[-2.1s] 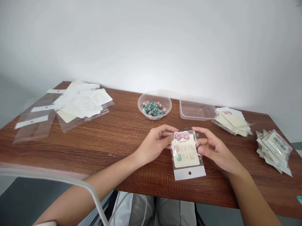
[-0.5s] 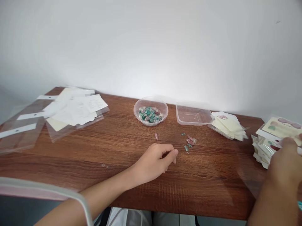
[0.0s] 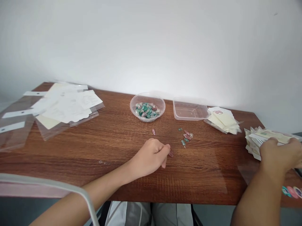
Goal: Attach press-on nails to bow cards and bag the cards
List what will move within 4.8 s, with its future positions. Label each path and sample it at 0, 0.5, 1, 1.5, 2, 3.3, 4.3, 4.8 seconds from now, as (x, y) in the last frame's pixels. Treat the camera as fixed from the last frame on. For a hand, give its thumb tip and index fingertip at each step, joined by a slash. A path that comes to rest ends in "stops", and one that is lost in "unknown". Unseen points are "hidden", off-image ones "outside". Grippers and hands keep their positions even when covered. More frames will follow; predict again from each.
bagged bow card with press-on nails: (274, 137) (260, 136) (283, 146) stops
cream card with pink bow: (224, 117) (224, 117) (224, 117) (225, 123) (238, 120) (161, 129) (172, 135) (173, 137)
clear plastic bag with white header: (224, 117) (224, 117) (224, 117) (226, 123) (241, 121) (161, 129) (173, 134) (173, 135)
left hand: (171, 146)/(165, 171) (167, 152)/(173, 163) (171, 148)/(167, 172) (173, 148)/(168, 170) (176, 148)/(170, 169) (171, 138)/(169, 128) (178, 154)/(173, 121) (177, 152)/(176, 127)
right hand: (269, 142)/(285, 138) (259, 141)/(266, 136) (238, 130)/(240, 120) (239, 125)/(238, 123) (251, 124)/(252, 126) (167, 155)/(169, 153) (171, 153)/(169, 157) (173, 153)/(172, 161)

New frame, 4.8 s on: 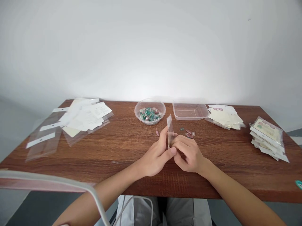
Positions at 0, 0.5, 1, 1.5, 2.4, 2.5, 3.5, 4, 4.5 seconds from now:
cream card with pink bow: (170, 134) (171, 136) (174, 136) stops
clear plastic bag with white header: (170, 133) (171, 135) (174, 135) (175, 134) (176, 136) (176, 136) (177, 136) stops
left hand: (176, 148)/(175, 127) (173, 147)/(170, 124) (175, 149)/(175, 128) (175, 145)/(176, 130) (174, 146)/(179, 130) (173, 145)/(179, 130) (171, 141)/(169, 153) (169, 141)/(163, 154) (168, 140)/(161, 152)
right hand: (173, 150)/(173, 156) (175, 150)/(177, 158) (173, 150)/(178, 159) (174, 150)/(177, 158) (170, 153)/(173, 161) (170, 153)/(174, 161) (172, 144)/(178, 155) (173, 144)/(184, 155) (176, 141)/(184, 154)

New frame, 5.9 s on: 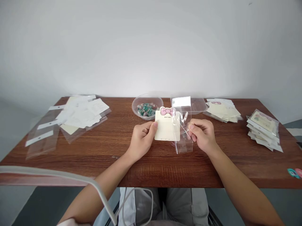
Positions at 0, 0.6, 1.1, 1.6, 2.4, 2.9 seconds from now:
cream card with pink bow: (167, 126) (153, 113) (155, 116) (156, 116) (158, 118) (159, 118)
clear plastic bag with white header: (183, 126) (226, 109) (225, 109) (218, 112) (210, 129) (214, 138)
left hand: (156, 122)/(147, 136) (142, 110)/(138, 124) (146, 114)/(141, 127) (146, 114)/(142, 127) (149, 116)/(144, 129) (150, 116)/(146, 129)
right hand: (187, 125)/(191, 139) (238, 107)/(240, 121) (240, 111)/(246, 124) (221, 120)/(223, 127) (203, 135)/(210, 140) (200, 126)/(203, 128)

